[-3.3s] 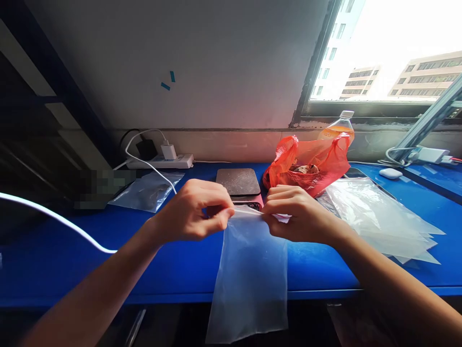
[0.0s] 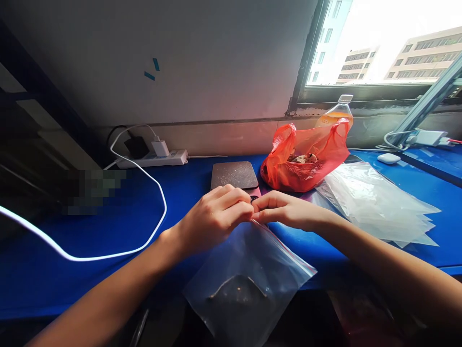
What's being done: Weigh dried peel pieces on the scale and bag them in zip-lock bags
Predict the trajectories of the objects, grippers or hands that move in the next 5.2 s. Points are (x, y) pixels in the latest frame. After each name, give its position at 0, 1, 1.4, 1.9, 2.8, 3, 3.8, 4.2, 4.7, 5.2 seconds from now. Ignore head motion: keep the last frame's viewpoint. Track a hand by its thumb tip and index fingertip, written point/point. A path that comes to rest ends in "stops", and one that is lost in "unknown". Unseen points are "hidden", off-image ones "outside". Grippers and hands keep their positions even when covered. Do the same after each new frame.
clear zip-lock bag: (247, 280) (232, 269) (228, 241) (249, 103) (327, 126) (315, 123) (260, 130) (229, 161) (258, 215) (259, 282)
dark dried peel piece: (238, 292) (228, 278) (222, 265) (242, 168) (342, 117) hidden hidden hidden hidden (307, 154)
left hand: (251, 214)/(250, 219) (236, 200)/(232, 205) (218, 181)/(214, 186) (213, 110)/(203, 121) (206, 178)/(209, 171) (207, 186)/(212, 182) (213, 175)/(217, 165) (191, 158)/(190, 167) (223, 187)/(224, 195) (236, 218)/(235, 229)
right hand: (255, 222)/(263, 230) (248, 202)/(257, 222) (258, 196)/(272, 204) (291, 210)/(280, 206) (342, 128)/(342, 118) (332, 99)/(327, 108) (299, 144)/(293, 147) (275, 176)/(259, 193) (263, 174)/(267, 194) (253, 217)/(253, 215)

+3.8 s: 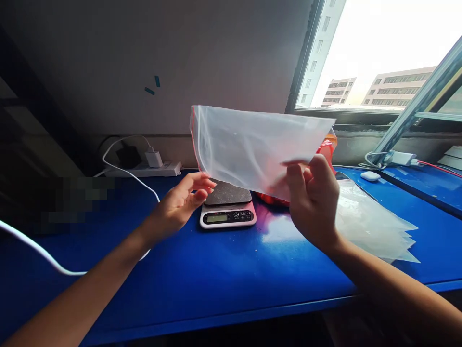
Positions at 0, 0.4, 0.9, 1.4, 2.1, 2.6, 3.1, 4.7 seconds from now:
clear zip-lock bag: (256, 149) (228, 178) (254, 231) (254, 304) (243, 310) (231, 300) (176, 220) hidden
left hand: (209, 189)/(214, 179) (188, 172)/(187, 181) (218, 202)/(220, 209) (231, 234)/(229, 246) (237, 234)/(230, 249) (225, 223)/(221, 238) (142, 167)/(141, 178) (198, 199)/(201, 201)
right hand: (292, 163)/(287, 166) (270, 192)/(254, 208) (259, 190)/(262, 209) (248, 233)/(248, 230) (249, 239)/(243, 232) (249, 232)/(247, 229) (264, 199)/(272, 197) unknown

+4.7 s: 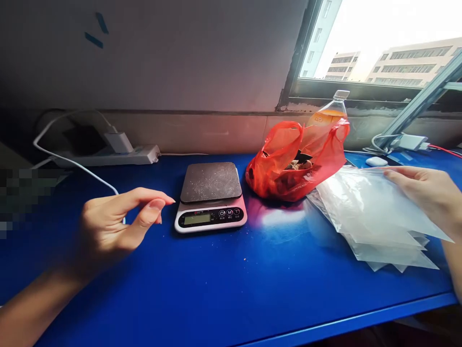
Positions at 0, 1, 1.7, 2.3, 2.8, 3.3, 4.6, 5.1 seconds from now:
dark dried peel piece: (302, 157) (302, 157) (314, 143) (333, 119) (218, 240) (214, 225) (219, 215) (219, 212)
left hand: (163, 202)/(170, 204) (157, 211)/(170, 213) (161, 219)/(172, 219) (182, 205)/(194, 203) (211, 225)/(221, 212) (206, 207)/(211, 206) stops

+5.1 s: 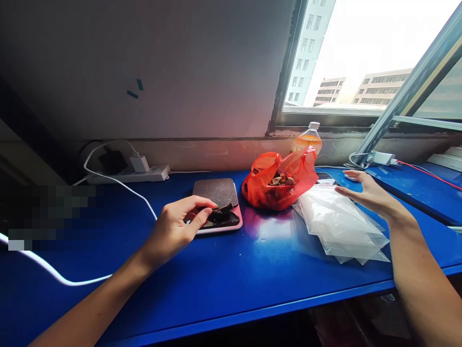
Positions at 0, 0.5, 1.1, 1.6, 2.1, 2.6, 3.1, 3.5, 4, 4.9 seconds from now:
dark dried peel piece: (221, 215) (215, 204) (204, 197) (207, 200) (207, 201) (219, 207) (226, 214) (229, 217) (228, 220) (202, 195)
left hand: (214, 211)/(216, 210) (204, 203)/(206, 202) (189, 195)/(193, 195) (194, 198)/(197, 199) (191, 197)/(195, 198) (209, 211)/(213, 204) (219, 219)/(223, 209) (219, 219)/(222, 211) (219, 223)/(226, 212) (195, 198)/(197, 190)
right hand: (334, 190)/(341, 175) (330, 200)/(329, 184) (335, 195)/(344, 191) (341, 193)/(346, 189) (351, 186)/(356, 186) (245, 230)/(237, 194) (229, 224)/(227, 207) (230, 228)/(226, 210) (231, 229)/(221, 212) (225, 240)/(220, 226)

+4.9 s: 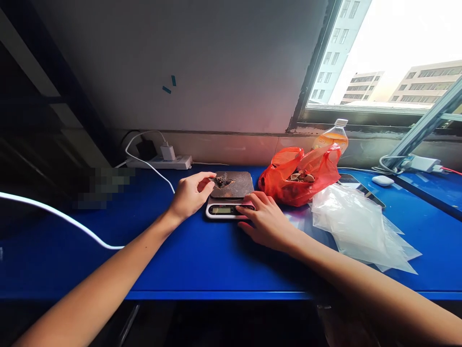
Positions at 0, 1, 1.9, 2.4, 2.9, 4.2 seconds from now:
dark dried peel piece: (222, 181) (217, 170) (215, 170) (222, 178) (224, 183) (224, 176)
left hand: (215, 183)/(217, 176) (209, 179)/(207, 175) (207, 175)/(208, 174) (213, 180)/(214, 178) (217, 184)/(216, 182) (218, 184)/(215, 176)
right hand: (240, 224)/(235, 212) (252, 206)/(250, 206) (253, 211)/(252, 209) (253, 218)/(253, 216) (252, 216)/(249, 213) (300, 176)/(297, 178)

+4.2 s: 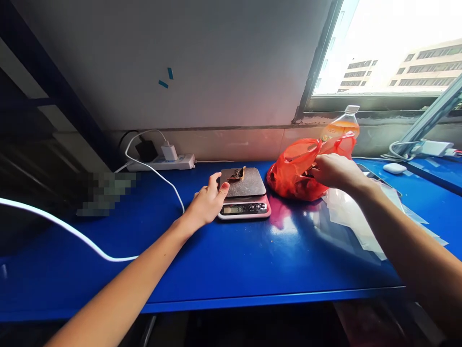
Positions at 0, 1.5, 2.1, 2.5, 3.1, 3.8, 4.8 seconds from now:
tan dried peel piece: hidden (244, 190) (249, 202) (239, 187) (244, 180) stops
left hand: (227, 182)/(222, 174) (239, 195)/(244, 186) (244, 202)/(250, 196) (235, 188)/(231, 180) (203, 176)/(208, 177) (213, 186)/(221, 178) (234, 166)/(236, 165)
right hand: (312, 169)/(309, 171) (258, 195)/(258, 185) (255, 197)/(257, 197) (260, 198)/(261, 184) (254, 208)/(252, 206) (321, 176)/(313, 174) (308, 171)/(305, 175)

